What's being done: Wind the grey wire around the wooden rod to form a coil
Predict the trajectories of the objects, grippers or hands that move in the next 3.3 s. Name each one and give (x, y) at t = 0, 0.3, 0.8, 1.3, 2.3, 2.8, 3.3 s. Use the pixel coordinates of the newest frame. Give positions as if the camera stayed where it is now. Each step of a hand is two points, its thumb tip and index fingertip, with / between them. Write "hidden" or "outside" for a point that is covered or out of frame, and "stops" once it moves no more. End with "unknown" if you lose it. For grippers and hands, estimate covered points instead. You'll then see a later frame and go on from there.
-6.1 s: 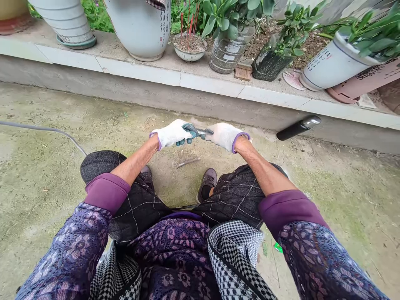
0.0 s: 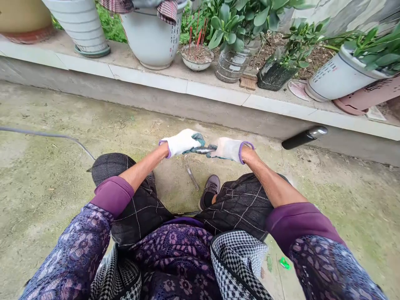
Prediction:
wooden rod with wire coil: (202, 150) (214, 119) (204, 122) (211, 127) (202, 107) (195, 126) (201, 129)
left hand: (199, 145)/(200, 147) (207, 122)/(206, 126) (205, 132)/(198, 132) (205, 121)/(201, 121) (196, 121)/(195, 123) (189, 127)/(188, 129) (195, 131)/(195, 132)
right hand: (206, 155)/(210, 156) (210, 127)/(212, 129) (203, 131)/(208, 134) (205, 121)/(209, 131) (201, 114)/(198, 106) (199, 133)/(196, 127) (200, 136)/(202, 136)

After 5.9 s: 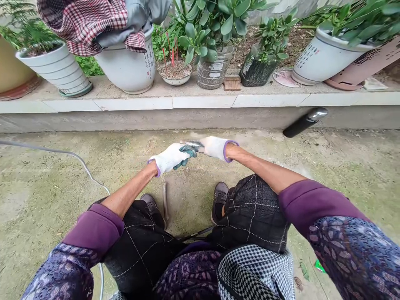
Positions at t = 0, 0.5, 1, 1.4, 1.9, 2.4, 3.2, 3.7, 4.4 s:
wooden rod with wire coil: hidden (193, 160) (202, 128) (207, 131) (195, 149) (199, 145) (204, 137) (205, 137) (211, 135)
left hand: (192, 157)/(195, 157) (186, 153)/(189, 154) (193, 145)/(196, 146) (197, 147)/(198, 149) (186, 153)/(186, 155) (194, 161)/(197, 162) (189, 143)/(192, 147) (189, 148)/(193, 150) (193, 164)/(202, 163)

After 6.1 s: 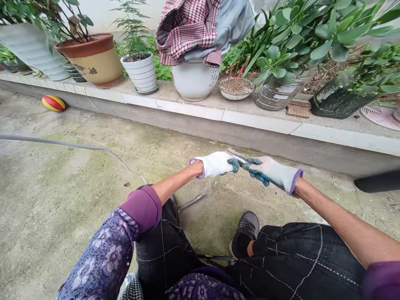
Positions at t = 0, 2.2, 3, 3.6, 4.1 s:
wooden rod with wire coil: (245, 162) (253, 158) (254, 163) (255, 164) (251, 170)
left hand: (232, 171)/(234, 174) (245, 168)/(245, 168) (243, 166)/(247, 168) (244, 164)/(244, 166) (243, 169)/(246, 171)
right hand: (241, 169)/(244, 170) (252, 167)/(255, 168) (255, 169)/(259, 169) (259, 176)/(256, 173) (256, 178)/(258, 177)

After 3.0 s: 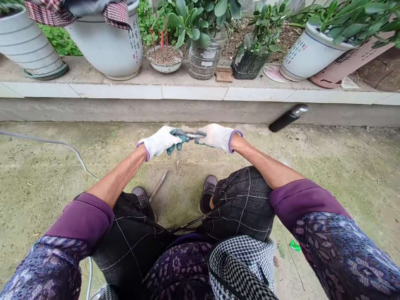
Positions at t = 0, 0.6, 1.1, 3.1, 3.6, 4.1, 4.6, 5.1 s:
wooden rod with wire coil: (195, 136) (189, 137) (194, 143) (195, 131) (193, 127) (197, 141) (194, 126) (192, 140)
left hand: (183, 142)/(188, 143) (183, 140)/(184, 142) (183, 145)/(186, 146) (192, 142)/(194, 141) (189, 139)/(192, 142) (187, 146)/(191, 145) (189, 141)/(192, 142) (181, 146)/(185, 144)
right hand: (196, 141)/(200, 141) (193, 147)/(193, 146) (199, 150)/(201, 148) (200, 138)/(202, 137) (194, 139)/(195, 140) (199, 147)/(201, 145) (194, 137)/(195, 136) (197, 152)/(195, 149)

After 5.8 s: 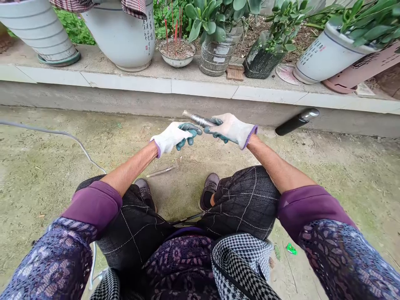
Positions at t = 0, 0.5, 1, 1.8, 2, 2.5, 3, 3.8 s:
wooden rod with wire coil: (201, 121) (201, 146) (201, 140) (203, 128) (207, 120) (199, 149) (203, 138) (205, 110)
thin grey wire: hidden hidden hidden hidden (194, 120) hidden hidden (188, 108)
left hand: (196, 137)/(200, 135) (191, 144)/(195, 142) (195, 142)/(196, 142) (196, 137)/(198, 138) (195, 133)/(197, 136) (191, 146)/(194, 145) (193, 141)/(194, 144) (181, 115)/(186, 118)
right hand: (204, 132)/(206, 131) (209, 153)/(210, 150) unknown

